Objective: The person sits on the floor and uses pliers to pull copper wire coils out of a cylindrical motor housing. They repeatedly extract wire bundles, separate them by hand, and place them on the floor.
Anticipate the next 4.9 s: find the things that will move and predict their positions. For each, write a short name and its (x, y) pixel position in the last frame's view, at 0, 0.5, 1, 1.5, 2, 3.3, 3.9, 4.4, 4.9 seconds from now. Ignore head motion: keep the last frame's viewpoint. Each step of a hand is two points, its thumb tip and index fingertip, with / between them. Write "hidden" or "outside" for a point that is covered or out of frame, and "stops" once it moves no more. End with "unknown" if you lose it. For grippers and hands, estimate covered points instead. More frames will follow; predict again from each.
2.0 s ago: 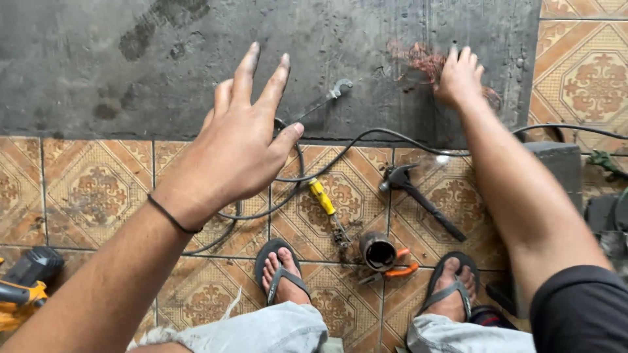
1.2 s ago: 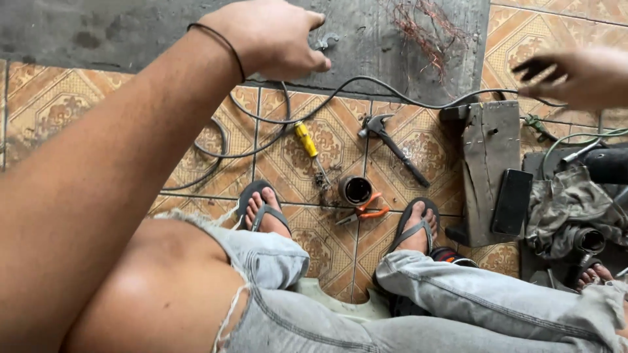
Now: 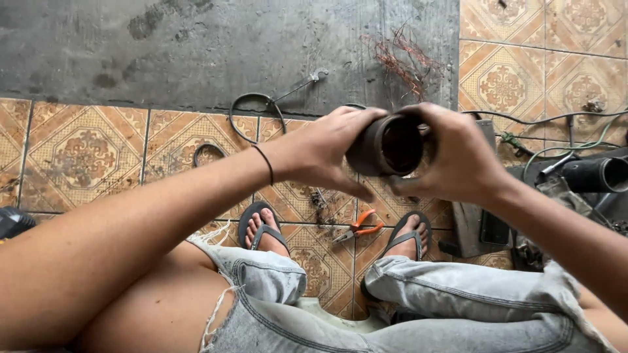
cylindrical metal motor housing: (386, 145) (420, 171) (388, 78) outside outside (284, 0) (325, 33) (343, 46) (299, 4)
orange-handled pliers: (358, 228) (358, 228) (358, 228) (358, 228) (360, 227) (402, 128) (375, 99) (387, 94) (358, 120)
left hand: (367, 205)/(388, 121) (428, 202)/(447, 130) (424, 131)/(409, 65) outside outside outside outside/(392, 44) (373, 13)/(397, 65) outside
right hand: (389, 185)/(396, 117) (411, 212)/(461, 140) (437, 177)/(439, 135) (371, 236)/(374, 218) (376, 238)/(374, 222) (449, 140)/(399, 133) (409, 120)/(397, 154) (428, 120)/(409, 137) (380, 153)/(379, 172)

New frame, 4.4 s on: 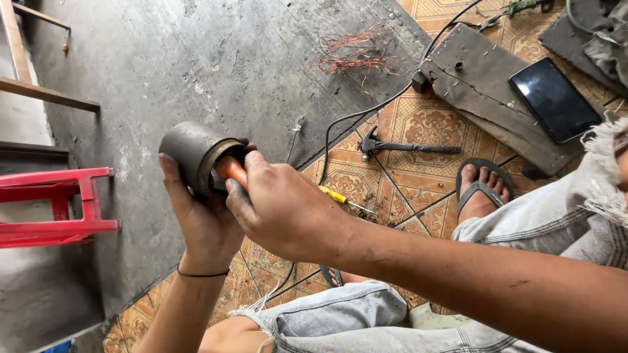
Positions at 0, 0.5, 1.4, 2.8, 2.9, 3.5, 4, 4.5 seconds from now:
cylindrical metal motor housing: (203, 160) (167, 161) (158, 177) (186, 161) (184, 154) (162, 148) (153, 163) (173, 174)
orange-handled pliers: (230, 171) (225, 196) (106, 259) (198, 230) (197, 226) (191, 248) (150, 271) (133, 282)
left hand: (161, 163)/(223, 150) (119, 158)/(174, 141) (127, 168)/(161, 156) (166, 138)/(188, 144) (164, 134)/(188, 140) (126, 126)/(155, 134) (124, 147)/(153, 138) (149, 160)/(182, 144)
right hand: (228, 184)/(249, 189) (245, 211)/(264, 217) (273, 172)/(283, 180) (266, 207)/(271, 196) (268, 206)/(271, 203) (266, 239)/(258, 221) (295, 214)/(287, 200) (284, 213)/(273, 205)

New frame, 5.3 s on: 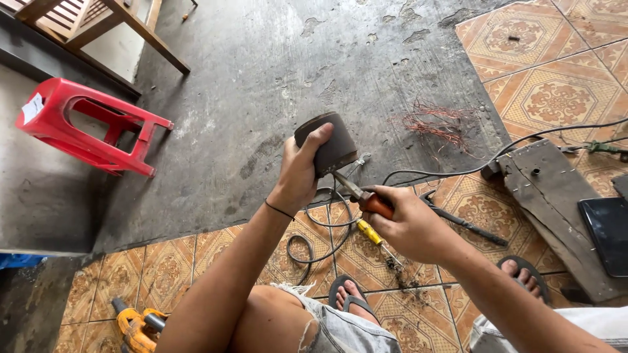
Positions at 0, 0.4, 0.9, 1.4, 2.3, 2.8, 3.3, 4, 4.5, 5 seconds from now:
cylindrical metal motor housing: (327, 143) (342, 157) (331, 202) (337, 203) (350, 214) (368, 261) (358, 229) (380, 226) (385, 223) (394, 220)
orange-handled pliers: (365, 198) (376, 195) (413, 190) (363, 191) (378, 210) (473, 276) (496, 260) (457, 217) (457, 221) (461, 229)
left hand: (328, 121)/(332, 131) (366, 156)/(358, 135) (353, 241)/(334, 165) (354, 235)/(343, 169) (356, 237)/(363, 189) (366, 289)/(379, 251) (365, 256)/(371, 218) (390, 249)/(399, 219) (398, 249)/(403, 217) (408, 254)/(405, 220)
right hand: (373, 223)/(361, 214) (362, 211)/(360, 211) (424, 209)/(394, 196) (408, 201)/(395, 201) (410, 220)/(401, 215) (491, 300)/(490, 293) (502, 279)/(478, 253) (472, 238)/(442, 200) (472, 237)/(454, 202) (482, 242)/(455, 215)

